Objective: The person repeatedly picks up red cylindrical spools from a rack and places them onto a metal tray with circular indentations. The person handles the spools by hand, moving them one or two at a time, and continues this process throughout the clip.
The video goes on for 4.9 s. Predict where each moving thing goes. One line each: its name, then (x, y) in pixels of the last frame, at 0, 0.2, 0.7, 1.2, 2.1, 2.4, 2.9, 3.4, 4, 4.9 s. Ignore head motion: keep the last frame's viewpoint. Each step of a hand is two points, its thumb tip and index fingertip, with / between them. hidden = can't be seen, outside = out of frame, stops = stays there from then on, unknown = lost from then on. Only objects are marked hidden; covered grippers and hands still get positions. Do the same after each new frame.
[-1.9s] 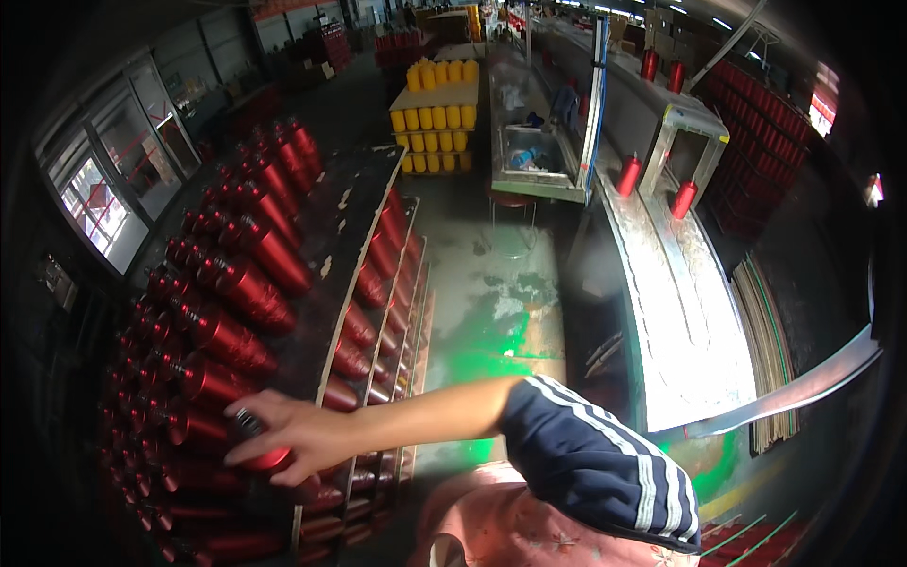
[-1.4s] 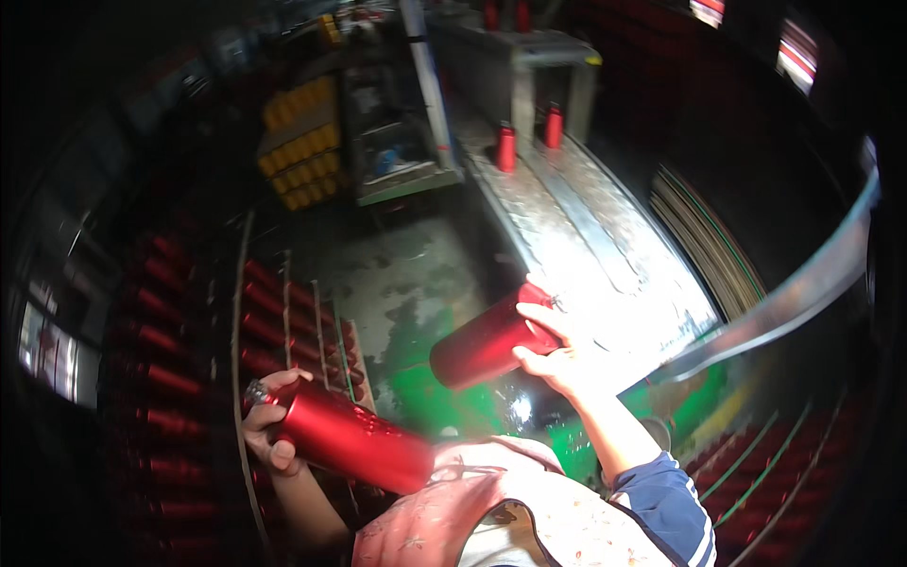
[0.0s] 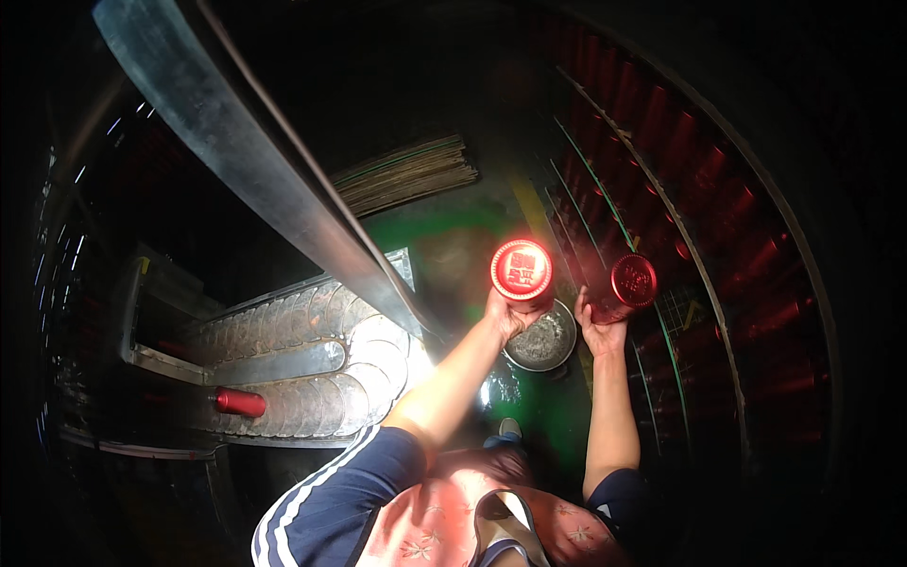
red metallic bottle: (522, 276) (512, 375) (251, 320) (236, 321) hidden hidden hidden hidden hidden hidden
red metallic bottle: (624, 288) (625, 356) (333, 365) (262, 306) hidden hidden hidden hidden hidden hidden
left hand: (506, 269)/(530, 273) (473, 323)/(492, 333) (246, 307)/(242, 294) (223, 316)/(223, 306) (838, 157)/(850, 137) unknown
right hand: (621, 292)/(592, 283) (620, 357)/(598, 342) (342, 364)/(365, 333) (266, 324)/(256, 310) (785, 517)/(792, 509) unknown

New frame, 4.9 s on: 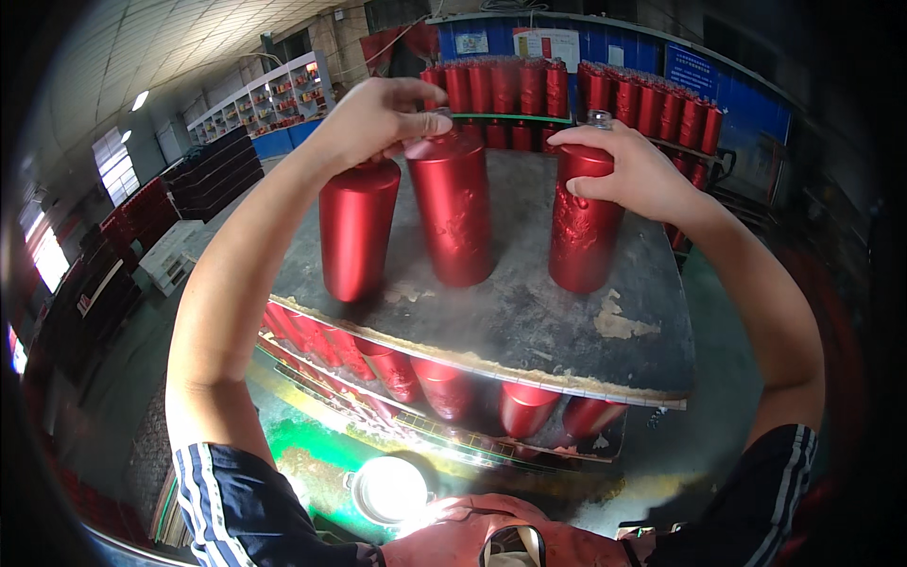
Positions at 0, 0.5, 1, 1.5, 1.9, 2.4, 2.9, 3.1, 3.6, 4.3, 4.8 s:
red metallic bottle: (357, 227) (332, 221) (297, 269) (296, 455) (296, 462) (324, 562) hidden hidden hidden hidden hidden
red metallic bottle: (585, 213) (586, 218) (599, 272) (359, 434) (355, 434) (399, 480) outside outside hidden hidden hidden
left hand: (442, 121)/(438, 108) (382, 192)/(383, 132) (272, 217)/(250, 183) (286, 463)/(310, 456) (298, 467)/(324, 462) (289, 552)/(309, 540) unknown
right hand: (578, 190)/(559, 144) (584, 188)/(576, 143) (655, 219)/(656, 140) (390, 433)/(364, 438) (368, 435)/(337, 448) (376, 483)/(360, 497) outside outside unknown

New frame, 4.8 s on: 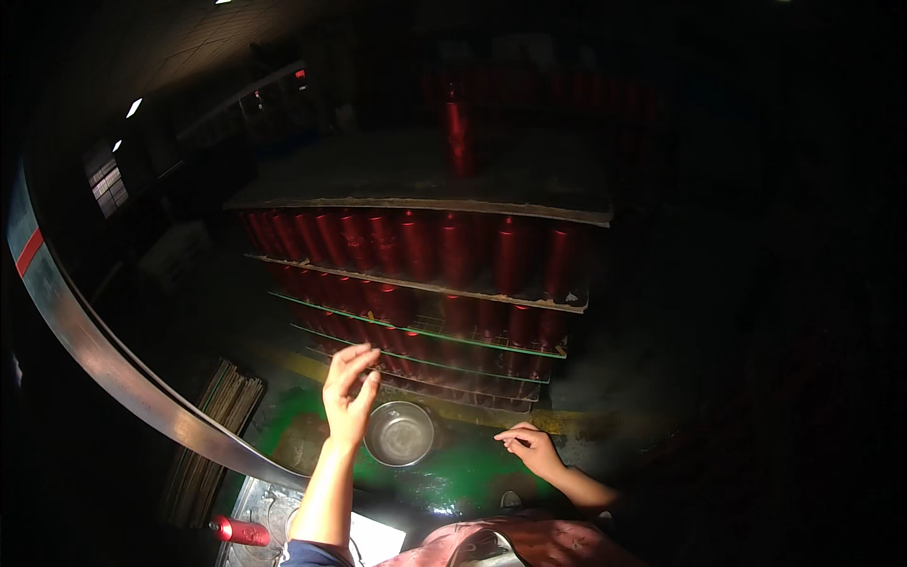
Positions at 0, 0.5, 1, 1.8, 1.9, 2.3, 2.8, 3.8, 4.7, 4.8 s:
red metallic bottle: (458, 135) (458, 135) (458, 143) (319, 365) (320, 365) (312, 361) (378, 451) outside hidden hidden
red metallic bottle: hidden hidden (789, 396) (422, 346) (402, 335) (376, 334) (472, 411) (211, 558) hidden hidden
left hand: (384, 372)/(383, 350) (423, 97)/(436, 89) (458, 115)/(452, 93) (317, 370)/(340, 364) (314, 374)/(340, 368) (311, 366)/(336, 358) (318, 450)/(331, 443) outside outside outside
right hand: (510, 444)/(500, 439) (761, 390)/(774, 364) (799, 371)/(814, 355) (457, 342)/(435, 347) (422, 339)/(399, 345) (392, 337)/(363, 346) (469, 410)/(444, 415) (224, 565)/(208, 557) unknown

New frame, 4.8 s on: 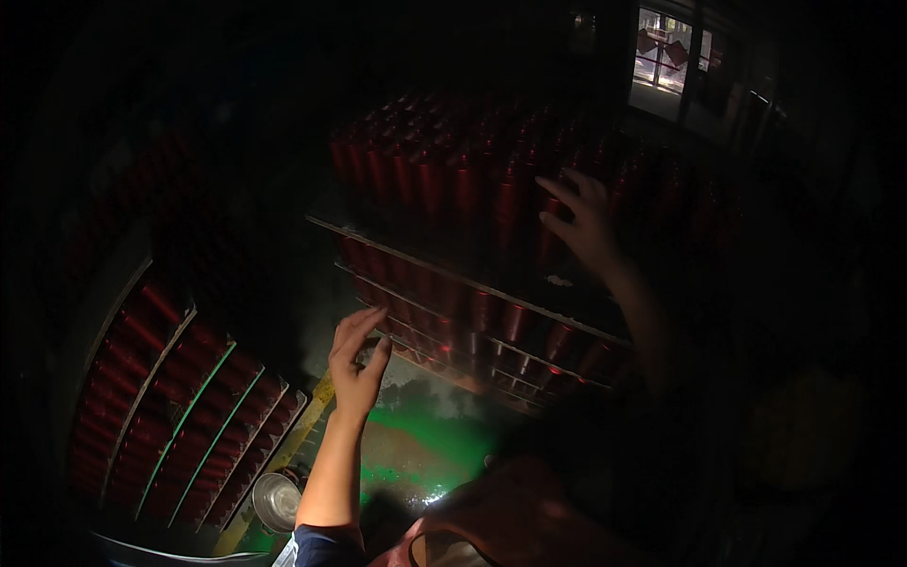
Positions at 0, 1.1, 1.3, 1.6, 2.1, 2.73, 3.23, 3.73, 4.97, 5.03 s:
red metallic bottle: hidden (279, 378) (200, 461) (161, 491) (162, 514) outside outside hidden hidden hidden
red metallic bottle: hidden (507, 276) (307, 339) (163, 423) (156, 457) (212, 467) outside outside hidden hidden
left hand: (387, 344)/(386, 315) (276, 385)/(247, 364) (184, 470)/(175, 456) (170, 508)/(177, 486) (174, 526)/(175, 506) outside outside unknown
right hand: (543, 218)/(538, 182) (523, 256)/(532, 227) (328, 299)/(327, 277) (184, 398)/(184, 417) (170, 458)/(169, 478) (223, 452)/(221, 471) outside outside (443, 214)/(440, 188) (456, 222)/(450, 196)

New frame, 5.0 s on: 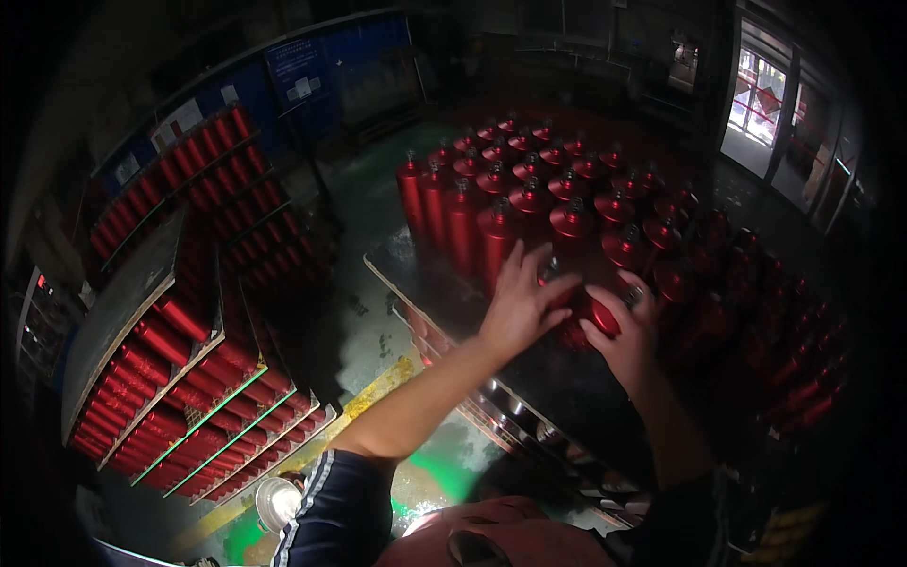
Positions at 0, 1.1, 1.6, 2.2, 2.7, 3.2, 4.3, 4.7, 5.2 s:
red metallic bottle: (546, 288) (184, 489) (175, 506) (215, 510) hidden hidden hidden hidden hidden
red metallic bottle: (602, 312) (171, 453) (158, 463) (254, 446) (284, 501) hidden hidden hidden hidden
red metallic bottle: hidden hidden hidden hidden hidden hidden (643, 371) (595, 305) (432, 446)
red metallic bottle: hidden hidden hidden hidden hidden hidden (719, 375) (690, 350) (660, 419)
left hand: (561, 312)/(576, 276) (182, 503)/(187, 492) (177, 513)/(182, 498) (200, 529)/(205, 517) unknown
right hand: (588, 327)/(592, 292) (193, 434)/(187, 448) (181, 458)/(178, 478) (269, 441)/(263, 454) (292, 483)/(283, 491) unknown

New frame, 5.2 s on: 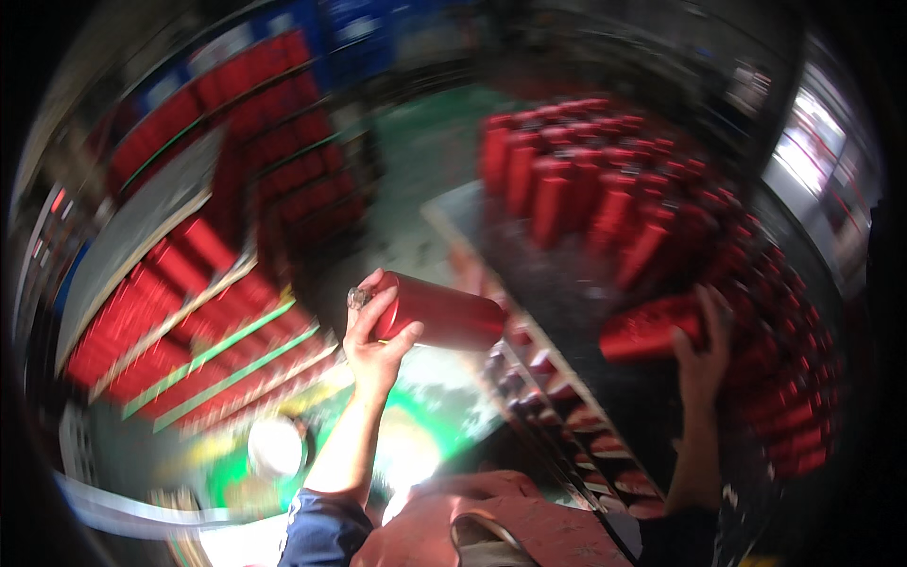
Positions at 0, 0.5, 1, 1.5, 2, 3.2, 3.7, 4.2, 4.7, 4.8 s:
red metallic bottle: (437, 315) (199, 425) (164, 442) (171, 445) (238, 547) hidden hidden hidden hidden hidden
red metallic bottle: (655, 327) (236, 388) (170, 392) (184, 394) (321, 401) outside hidden hidden hidden hidden
red metallic bottle: hidden hidden hidden hidden hidden hidden hidden (485, 158) (459, 177) (424, 185)
red metallic bottle: hidden hidden hidden hidden hidden hidden hidden (506, 190) (523, 212) (514, 222)
left hand: (415, 328)/(392, 290) (169, 441)/(173, 427) (169, 447)/(176, 432) (174, 454)/(181, 437) (219, 561)/(216, 558) outside (296, 339)/(299, 329) (495, 159)/(507, 130) (468, 198)/(472, 173) (439, 206)/(438, 180)
right hand: (672, 331)/(693, 291) (253, 338)/(242, 333) (182, 383)/(175, 403) (198, 390)/(191, 408) (331, 387)/(320, 398) (245, 565)/(234, 566) (444, 290)/(439, 266) (498, 183)/(504, 152) (528, 226)/(540, 199) (533, 236)/(548, 211)

